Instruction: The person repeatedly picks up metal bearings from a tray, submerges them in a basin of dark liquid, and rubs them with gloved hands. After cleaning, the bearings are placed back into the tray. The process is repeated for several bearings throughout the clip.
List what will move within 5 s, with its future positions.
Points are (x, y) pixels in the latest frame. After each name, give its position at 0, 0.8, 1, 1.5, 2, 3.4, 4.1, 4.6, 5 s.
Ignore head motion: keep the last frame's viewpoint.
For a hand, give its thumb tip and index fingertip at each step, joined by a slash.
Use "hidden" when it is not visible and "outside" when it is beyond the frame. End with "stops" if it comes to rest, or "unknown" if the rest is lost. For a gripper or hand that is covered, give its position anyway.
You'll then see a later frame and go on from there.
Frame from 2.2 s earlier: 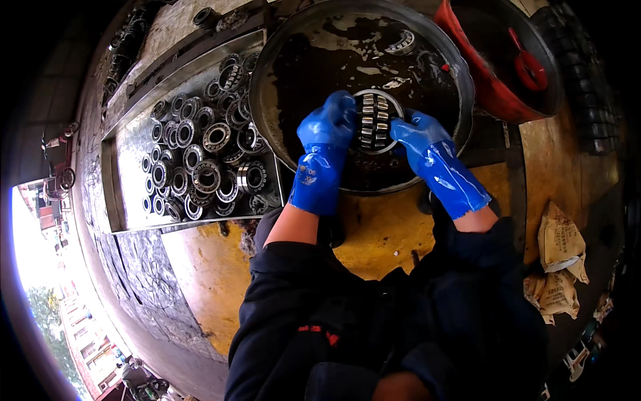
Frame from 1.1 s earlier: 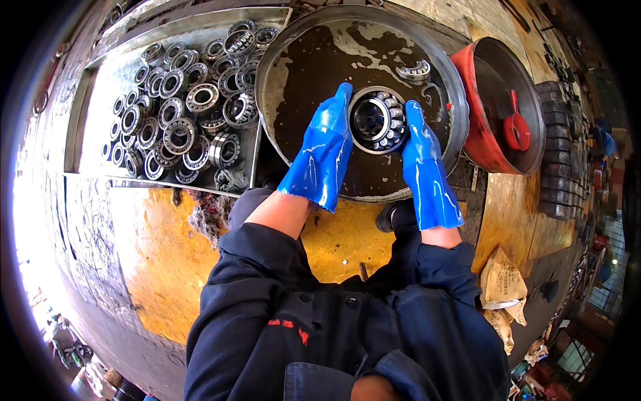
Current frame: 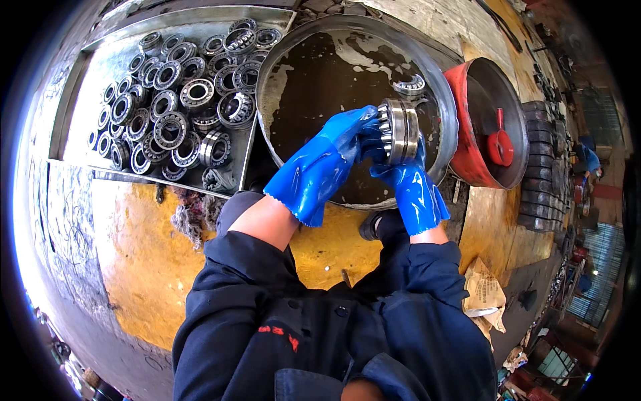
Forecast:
steel roller bearing with brass-toned cage: (397, 131) (367, 138) (367, 141) (361, 143) (211, 90) stops
left hand: (370, 104)/(377, 110) (377, 126)/(378, 123) (376, 130)/(375, 129) (370, 134)/(362, 132) (208, 91)/(207, 85) unknown
right hand: (394, 125)/(375, 125) (409, 125)/(393, 137) (404, 128)/(391, 138) (390, 131)/(380, 138) (385, 123)/(375, 127) (355, 98)/(370, 81) (359, 71)/(361, 63) (362, 76)/(370, 59) (364, 79)/(367, 70)

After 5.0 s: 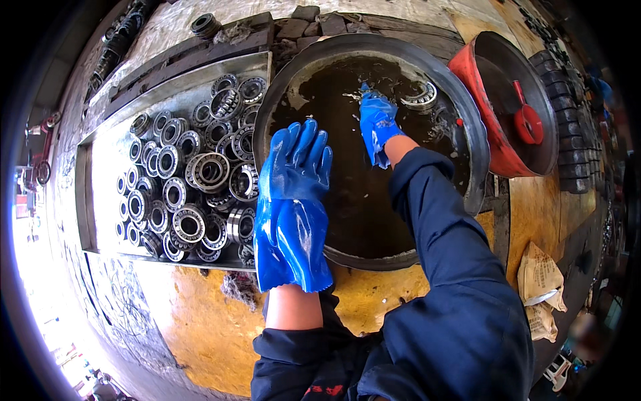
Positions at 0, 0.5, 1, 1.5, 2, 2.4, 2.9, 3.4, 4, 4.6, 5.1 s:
steel roller bearing: (419, 94) (419, 94) (419, 94) (419, 94) (419, 94) (419, 94) (419, 94) (412, 143) (375, 162) (377, 167) (361, 194)
left hand: (280, 133)/(297, 121) (281, 130)/(298, 120) (279, 131)/(298, 120) (280, 130)/(298, 119) (286, 129)/(304, 121) (285, 129)/(303, 119) (283, 133)/(300, 120) (282, 125)/(300, 115) (254, 127)/(275, 116) (261, 126)/(282, 115) (253, 136)/(275, 116)
right hand: (368, 101)/(368, 89) (367, 122)/(370, 118) (371, 153)/(372, 143) (375, 139)/(380, 131) (392, 152)/(395, 141) (398, 143)/(402, 139) (409, 142)/(412, 138) (409, 161)/(413, 152) (367, 177)/(369, 164) (369, 182)/(372, 176) (366, 194)/(375, 186)

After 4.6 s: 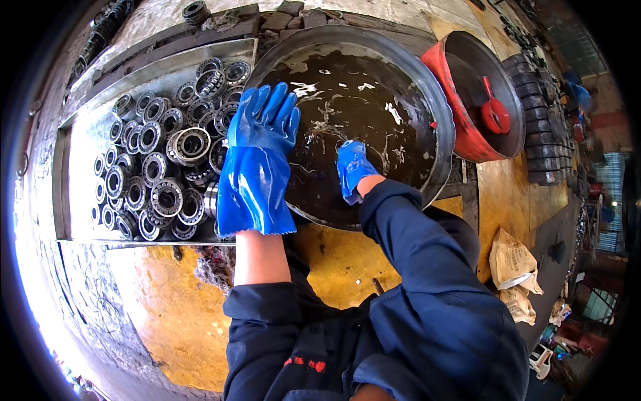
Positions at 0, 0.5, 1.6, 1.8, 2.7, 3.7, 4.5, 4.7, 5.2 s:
steel roller bearing: (348, 144) (334, 160) (356, 173) (357, 170) (374, 167) hidden (360, 170) (365, 163) (360, 167)
left hand: (248, 92)/(266, 88) (242, 99)/(260, 88) (243, 99)/(260, 88) (243, 98)/(262, 86) (317, 96)/(338, 109) (319, 178)/(302, 166) (327, 178)/(317, 169) stops
right hand: (339, 162)/(342, 157) (337, 167)/(345, 163) (351, 183)/(355, 178) (351, 176)/(352, 171) (372, 182)/(370, 179) (347, 173)/(347, 171) (356, 168)/(359, 165) (363, 170)/(363, 168) (363, 173)/(366, 170)

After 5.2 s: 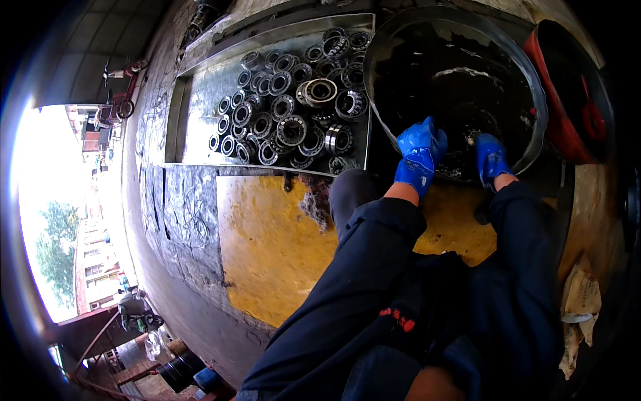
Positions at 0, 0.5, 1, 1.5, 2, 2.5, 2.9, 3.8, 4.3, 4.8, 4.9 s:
steel roller bearing: (473, 138) (482, 142) (479, 140) (480, 144) (486, 145) (482, 145) hidden hidden hidden hidden (462, 141)
right hand: (474, 144)/(478, 143) (477, 142)/(479, 143) (476, 147)/(479, 145) (477, 148)/(479, 146) (479, 147)/(481, 146) (475, 148)/(477, 144) (473, 148)/(477, 146) (467, 146)/(467, 143) (467, 142)/(472, 140) (465, 139)/(468, 134) (466, 138)/(467, 133)

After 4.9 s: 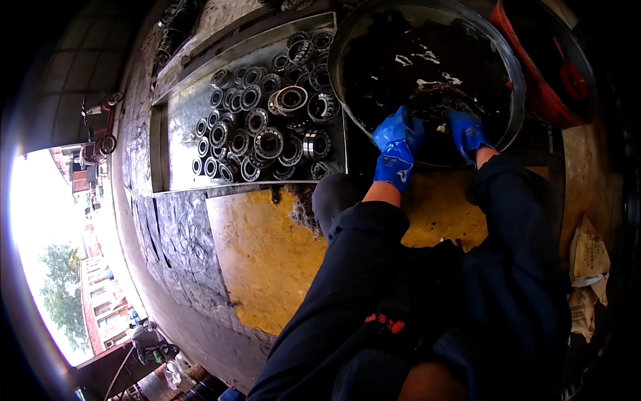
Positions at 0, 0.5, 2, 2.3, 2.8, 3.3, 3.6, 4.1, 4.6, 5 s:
steel roller bearing: (444, 126) (443, 123) (450, 123) (448, 127) (453, 129) (452, 127) (465, 124) (476, 121) (462, 121) (458, 123)
right hand: (447, 123)/(448, 118) (441, 124)/(443, 122) (451, 130)/(454, 124) (453, 135)/(455, 129) (455, 137)/(457, 130) (458, 133)/(459, 128) (457, 126)/(456, 117) (459, 127)/(461, 123) stops

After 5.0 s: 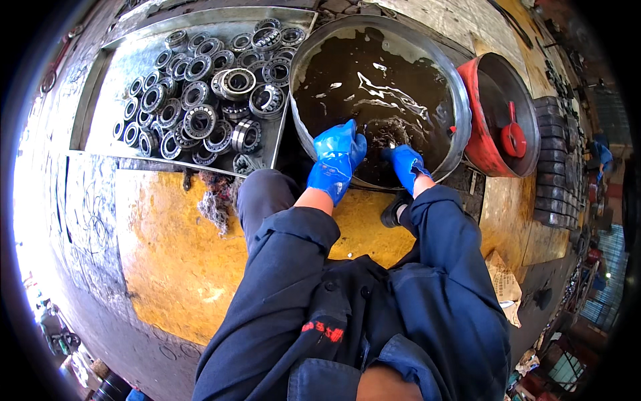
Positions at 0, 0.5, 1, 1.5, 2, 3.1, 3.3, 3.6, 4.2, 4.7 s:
steel roller bearing: (390, 148) (388, 147) (388, 149) (383, 148) (384, 148) (392, 150) (373, 150) (386, 149) (371, 152) (368, 153)
right hand: (386, 153)/(389, 150) (384, 153)/(389, 149) (382, 154)/(386, 152) (382, 156)/(384, 149) (379, 153)/(380, 154) (379, 158)/(382, 152) (379, 163)/(379, 155) (378, 156)/(380, 149) (375, 158)/(376, 152) (371, 161)/(373, 155)

